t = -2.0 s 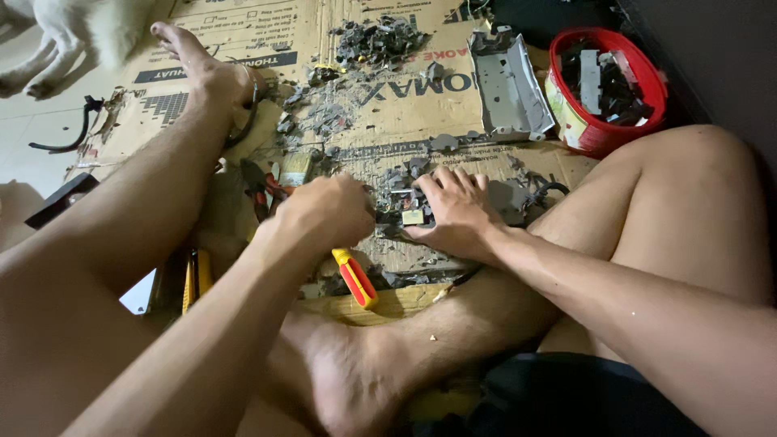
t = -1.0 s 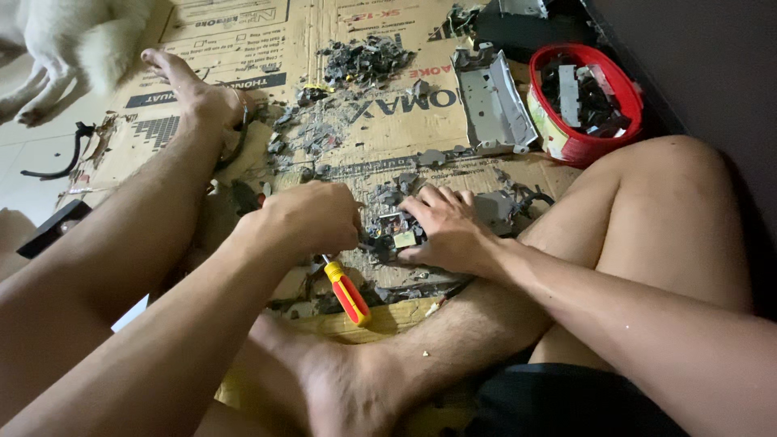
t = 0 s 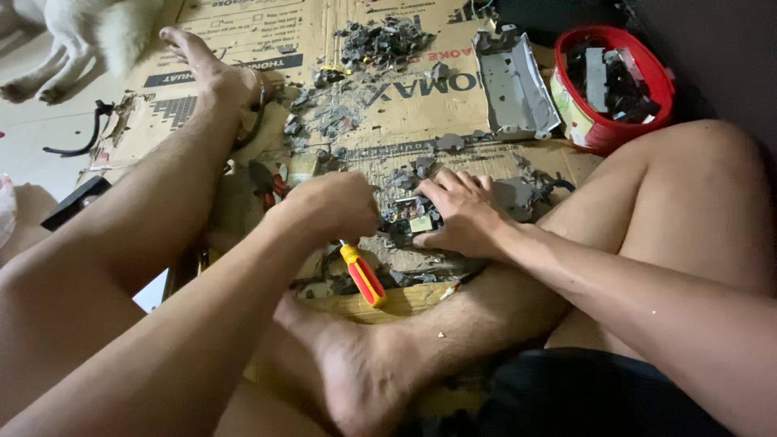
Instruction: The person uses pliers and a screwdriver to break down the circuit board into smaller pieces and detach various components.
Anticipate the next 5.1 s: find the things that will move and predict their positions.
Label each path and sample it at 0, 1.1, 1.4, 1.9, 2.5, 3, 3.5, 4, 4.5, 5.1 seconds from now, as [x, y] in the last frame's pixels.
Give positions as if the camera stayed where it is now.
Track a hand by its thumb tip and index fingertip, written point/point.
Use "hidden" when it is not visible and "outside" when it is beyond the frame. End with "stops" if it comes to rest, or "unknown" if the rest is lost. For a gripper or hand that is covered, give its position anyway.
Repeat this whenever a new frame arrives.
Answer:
small thin screwdriver: hidden [371, 259] [369, 255] hidden hidden [395, 258] [380, 252] [393, 226] [383, 241] [381, 238]
left hand: [373, 226]/[369, 230] [366, 264]/[370, 258] [358, 261]/[366, 258] [373, 246]/[380, 249] [393, 242]/[389, 253] [395, 293]/[398, 290] [373, 259]/[384, 263] [395, 239]/[399, 236] [374, 255]/[384, 255] [370, 248]/[381, 250]
right hand: [416, 244]/[422, 197] [391, 238]/[415, 198] [417, 244]/[416, 197] [421, 244]/[421, 203] [418, 247]/[420, 206] [399, 240]/[413, 190] [418, 247]/[417, 198] stops

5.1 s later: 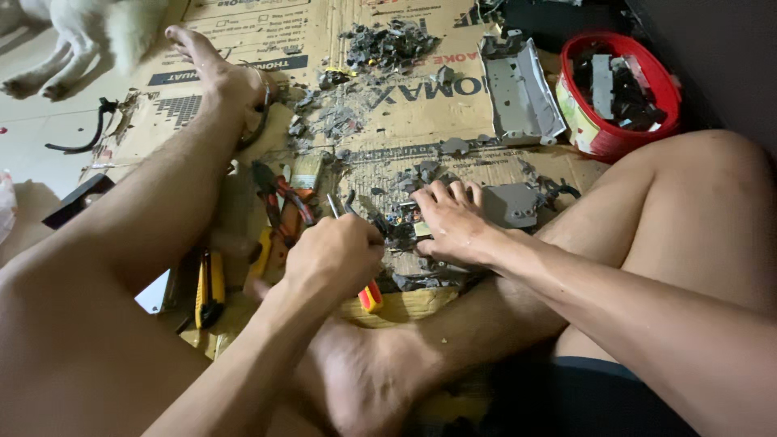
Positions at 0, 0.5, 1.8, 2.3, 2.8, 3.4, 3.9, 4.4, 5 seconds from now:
small thin screwdriver: [385, 243] hidden [385, 260] [393, 252] hidden hidden hidden [371, 256] [379, 242]
left hand: [374, 253]/[385, 255] [377, 250]/[371, 251] [378, 269]/[386, 262] [384, 261]/[395, 264] [379, 254]/[389, 263] [393, 247]/[388, 255] [386, 281]/[386, 288] [371, 264]/[375, 266] [369, 252]/[381, 249]
right hand: [424, 248]/[423, 204] [426, 246]/[424, 207] [412, 263]/[420, 200] [422, 250]/[423, 206] [422, 248]/[424, 204] [425, 242]/[426, 205] [423, 253]/[420, 203] [406, 243]/[425, 206] [416, 253]/[422, 214]

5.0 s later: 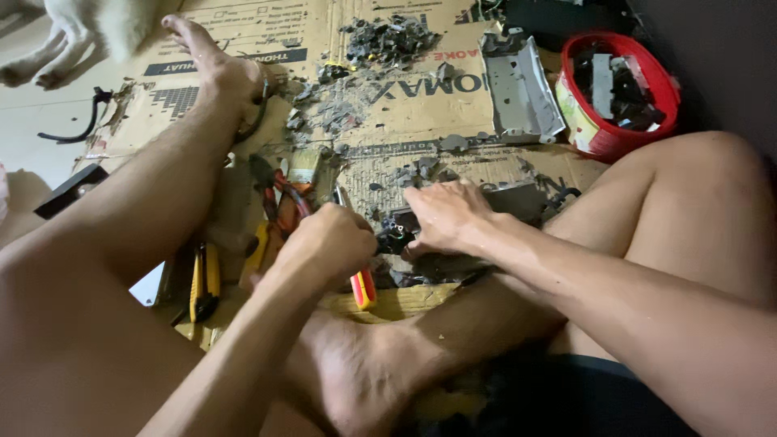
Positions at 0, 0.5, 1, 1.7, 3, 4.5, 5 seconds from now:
left hand: [367, 246]/[379, 244] [377, 249]/[382, 247] [371, 238]/[379, 234] [376, 244]/[385, 240] [395, 250]/[392, 244] [360, 240]/[366, 239] [355, 240]/[364, 237]
right hand: [414, 249]/[421, 210] [408, 243]/[419, 212] [405, 258]/[418, 213] [414, 260]/[421, 225] stops

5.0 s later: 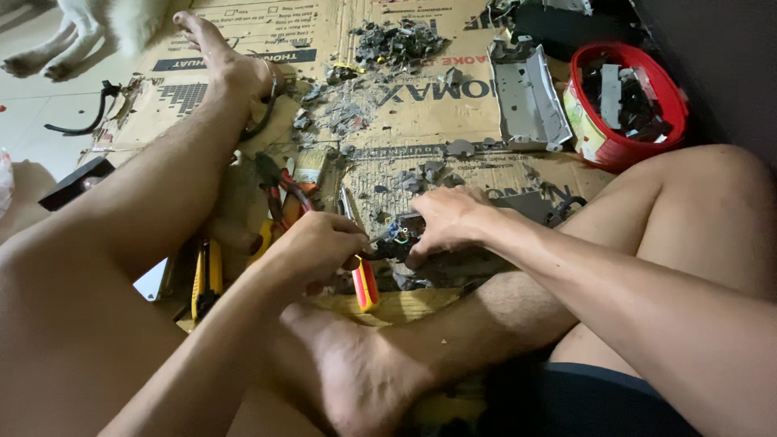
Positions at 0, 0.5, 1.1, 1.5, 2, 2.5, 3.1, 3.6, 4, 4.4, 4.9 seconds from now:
left hand: [361, 241]/[369, 238] [367, 250]/[375, 248] [375, 237]/[364, 237] [366, 248]/[374, 238] [371, 250]/[381, 246] [363, 256]/[374, 260] [362, 259]/[372, 265] [363, 256]/[369, 261] [352, 259]/[368, 266] [373, 270]/[386, 256] [375, 254]/[378, 250]

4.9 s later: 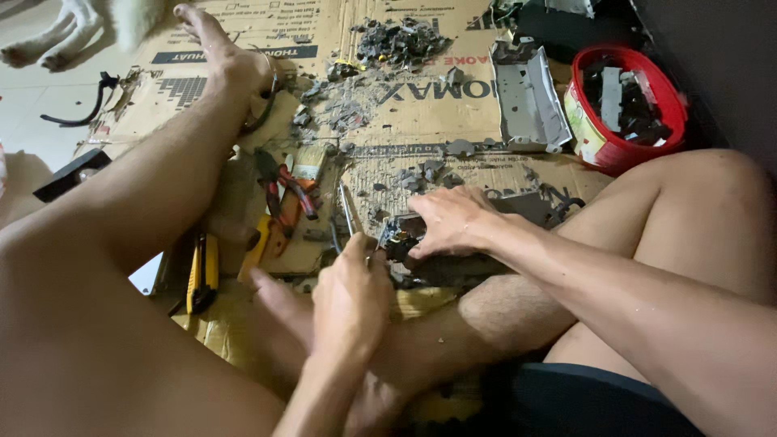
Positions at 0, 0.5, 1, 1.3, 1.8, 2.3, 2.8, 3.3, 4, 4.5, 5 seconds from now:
small thin screwdriver: [375, 251] [379, 239] hidden hidden hidden hidden hidden [391, 248] [397, 225] hidden hidden
left hand: [373, 251]/[376, 247] [371, 243]/[378, 243] [373, 238]/[380, 235] [379, 237]/[381, 238] [352, 234]/[357, 231] [388, 248]/[384, 249] [389, 257]/[391, 249] [396, 261]/[380, 261] [402, 234]/[389, 238] [347, 221]/[349, 218] [364, 242]/[369, 242]
right hand: [413, 258]/[422, 222] [415, 254]/[417, 216] [421, 254]/[420, 218] [436, 210]/[413, 207] [407, 266]/[420, 220] [406, 244]/[424, 227] [420, 247]/[428, 230] [408, 265]/[418, 228] [414, 243]/[421, 224] [404, 260]/[420, 217] [427, 243]/[418, 222]

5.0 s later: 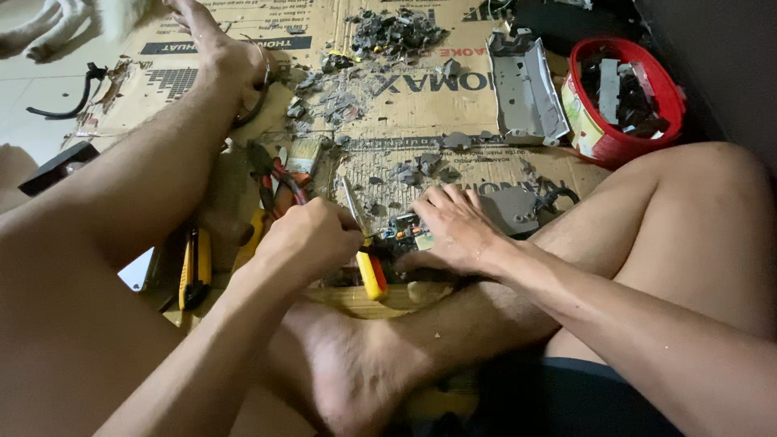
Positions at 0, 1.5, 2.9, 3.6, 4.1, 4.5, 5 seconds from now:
left hand: [358, 240]/[363, 239] [363, 242]/[363, 242] [363, 246]/[364, 249] [362, 241]/[365, 248] [375, 247]/[374, 248] [379, 226]/[377, 230] [385, 253]/[387, 253]
right hand: [422, 240]/[413, 218] [411, 249]/[411, 222] [420, 240]/[405, 216] [426, 224]/[407, 218] [396, 259]/[413, 216] [410, 249]/[411, 219] [426, 220]/[417, 217]

